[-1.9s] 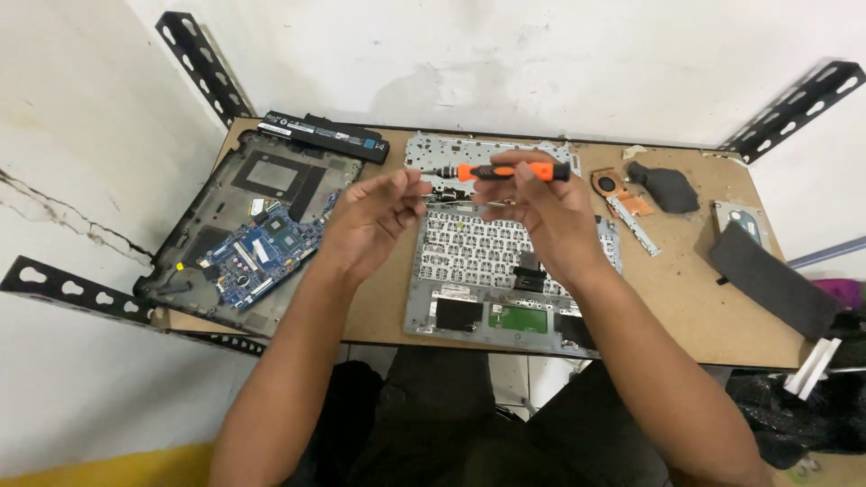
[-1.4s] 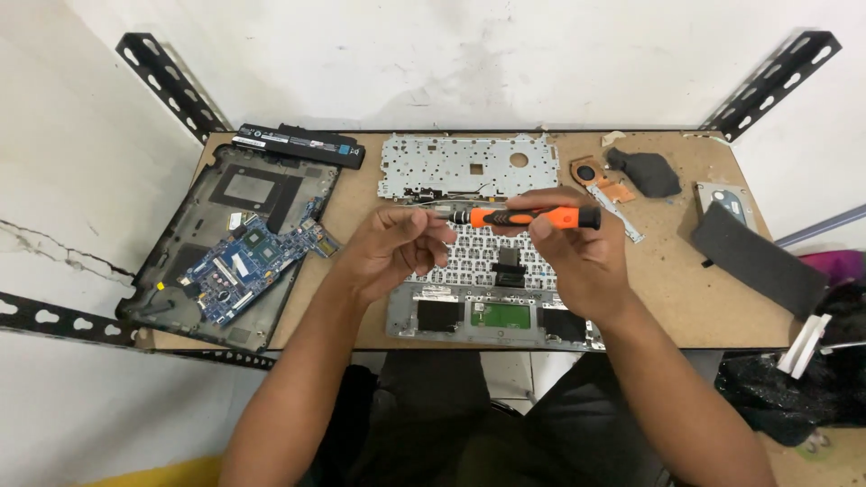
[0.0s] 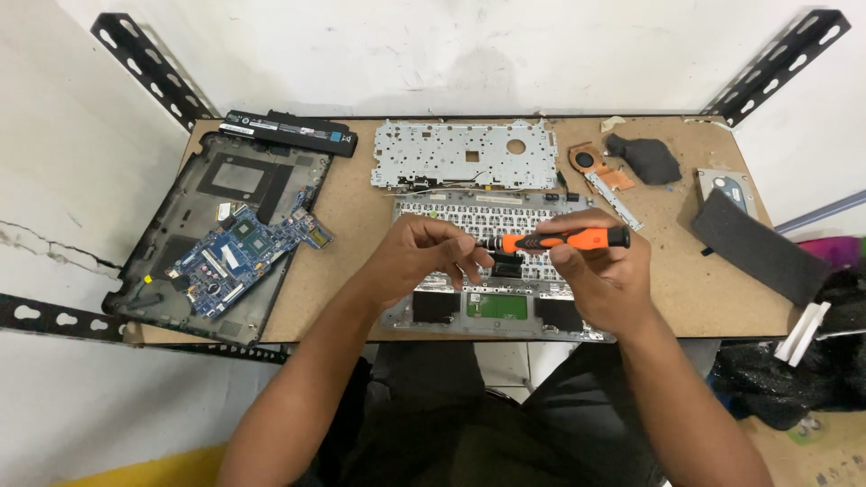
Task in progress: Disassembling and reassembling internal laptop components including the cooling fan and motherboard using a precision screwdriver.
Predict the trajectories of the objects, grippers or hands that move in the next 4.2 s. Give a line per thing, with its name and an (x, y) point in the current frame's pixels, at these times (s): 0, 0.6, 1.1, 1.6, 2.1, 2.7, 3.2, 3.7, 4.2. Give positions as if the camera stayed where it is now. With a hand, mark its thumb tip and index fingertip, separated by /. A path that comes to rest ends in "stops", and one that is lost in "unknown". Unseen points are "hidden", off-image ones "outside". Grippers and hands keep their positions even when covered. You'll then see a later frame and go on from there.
orange and black precision screwdriver: (552, 241) (607, 258) (571, 267) (566, 268) (558, 265) (559, 268) (561, 265) (555, 263) (549, 262)
left hand: (473, 241)/(485, 252) (491, 274)/(502, 259) (496, 289)/(512, 242) (497, 291)/(511, 245) (531, 292)/(535, 272) (590, 271)/(580, 247) (586, 261)/(593, 239) (576, 252)/(597, 244) (566, 240)/(599, 185)
right hand: (556, 243)/(550, 226) (603, 258)/(592, 251) (568, 263)/(560, 265) (561, 267)/(552, 268) (543, 274)/(543, 268) (545, 275)/(544, 279) (560, 276)/(539, 284) (551, 279)/(527, 253) (537, 285)/(553, 227)

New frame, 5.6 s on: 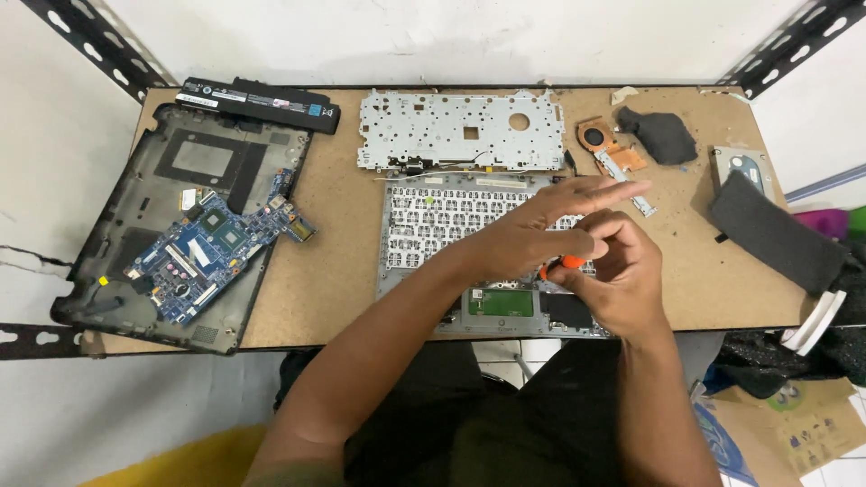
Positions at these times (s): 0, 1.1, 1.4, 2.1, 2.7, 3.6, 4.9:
left hand: (609, 249)/(645, 184) (593, 242)/(635, 184) (594, 247)/(637, 187) (590, 242)/(631, 183) (598, 241)/(640, 184) (592, 241)/(630, 183) (599, 248)/(628, 182)
right hand: (554, 275)/(582, 247) (553, 266)/(572, 247) (555, 275)/(581, 241) (565, 266)/(567, 251) (546, 264)/(584, 238) (538, 277)/(566, 223) (577, 272)/(572, 249)

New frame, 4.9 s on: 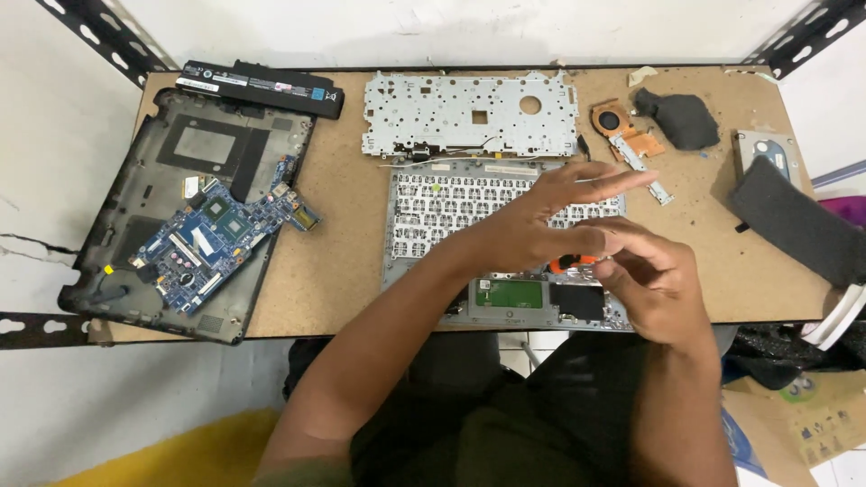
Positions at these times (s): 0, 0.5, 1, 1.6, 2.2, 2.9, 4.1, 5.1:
orange and black precision screwdriver: (570, 261) (572, 264) (574, 260) (566, 262) (557, 265) (561, 262) (264, 91) (503, 102)
left hand: (616, 241)/(649, 170) (618, 242)/(654, 181) (619, 236)/(651, 172) (615, 235)/(654, 175) (606, 238)/(645, 173) (608, 244)/(637, 170) (249, 54)/(259, 70) (464, 60)/(479, 58)
right hand: (591, 264)/(586, 241) (587, 260)/(574, 250) (589, 255)/(584, 239) (593, 247)/(590, 244) (582, 248)/(587, 246) (582, 242)/(587, 232) (577, 256)/(594, 224) (543, 177)/(564, 146)

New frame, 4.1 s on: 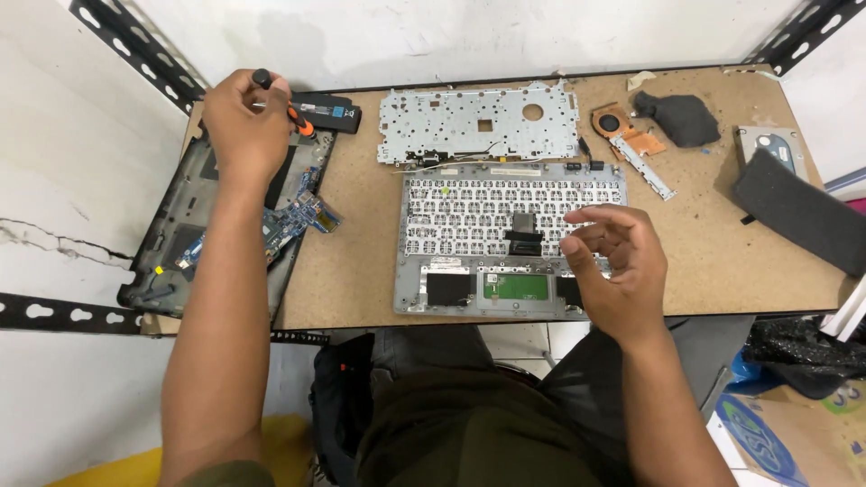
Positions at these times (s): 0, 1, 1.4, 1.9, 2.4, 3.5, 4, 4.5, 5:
orange and black precision screwdriver: (290, 111) (489, 106) (499, 120) (510, 133) (515, 139) (551, 154) (542, 150) stops
left hand: (278, 81)/(285, 93) (452, 72)/(468, 70) (459, 90)/(475, 89) (466, 116)/(485, 107) (473, 128)/(488, 113) (495, 157)/(514, 128) (488, 150)/(507, 123) stops
right hand: (569, 244)/(585, 215) (534, 173)/(552, 144) (555, 165)/(568, 160) (578, 166)/(591, 167) (585, 167)/(593, 162) (640, 170)/(649, 163) (635, 168)/(635, 156) stops

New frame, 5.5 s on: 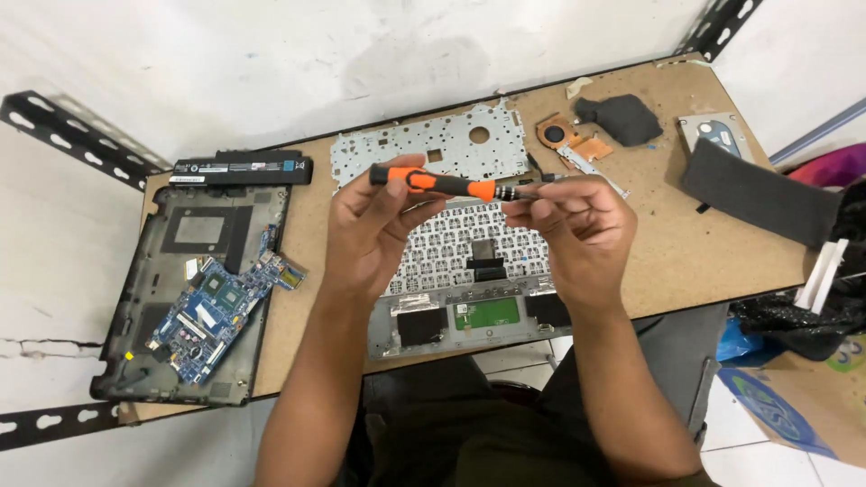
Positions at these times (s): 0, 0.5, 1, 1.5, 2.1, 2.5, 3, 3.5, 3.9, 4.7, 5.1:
orange and black precision screwdriver: (448, 185) (416, 202) (385, 233) (441, 252) (469, 249) (474, 251) (479, 252) (494, 258) (495, 259) (495, 261) (492, 268)
left hand: (397, 184)/(416, 161) (367, 202)/(385, 178) (334, 229)/(354, 207) (421, 244)/(433, 227) (465, 230)/(472, 226) (475, 234)/(478, 231) (480, 240)/(485, 231) (502, 271)/(504, 249) (502, 273)/(502, 261) (515, 271)/(490, 263) (502, 282)/(503, 264)
right hand: (542, 205)/(548, 193) (505, 223)/(509, 203) (502, 244)/(498, 285) (499, 237)/(481, 257) (487, 273)/(471, 259) (494, 275)/(478, 260) (497, 276)/(483, 264) (491, 280)/(486, 270) (525, 272)/(510, 232) (499, 267)/(496, 249) (496, 273)/(492, 263)

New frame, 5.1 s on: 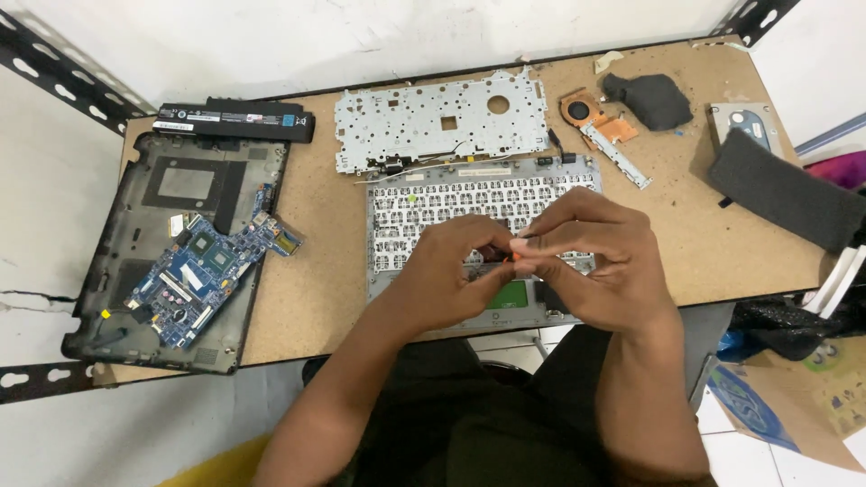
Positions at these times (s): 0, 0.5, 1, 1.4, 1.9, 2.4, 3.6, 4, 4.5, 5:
left hand: (524, 269)/(526, 251) (527, 250)/(511, 250) (538, 260)/(509, 250) (520, 264)/(523, 253) (517, 264)/(518, 253) (531, 263)/(510, 253) (540, 269)/(518, 250) (528, 268)/(528, 255) (538, 258)/(516, 260) (533, 264)/(529, 252)
right hand: (521, 260)/(519, 249) (511, 243)/(520, 237) (511, 255)/(527, 251) (515, 252)/(529, 248) (511, 255)/(527, 251) (510, 256)/(522, 250) (520, 264)/(536, 252) (512, 261)/(528, 252) stops

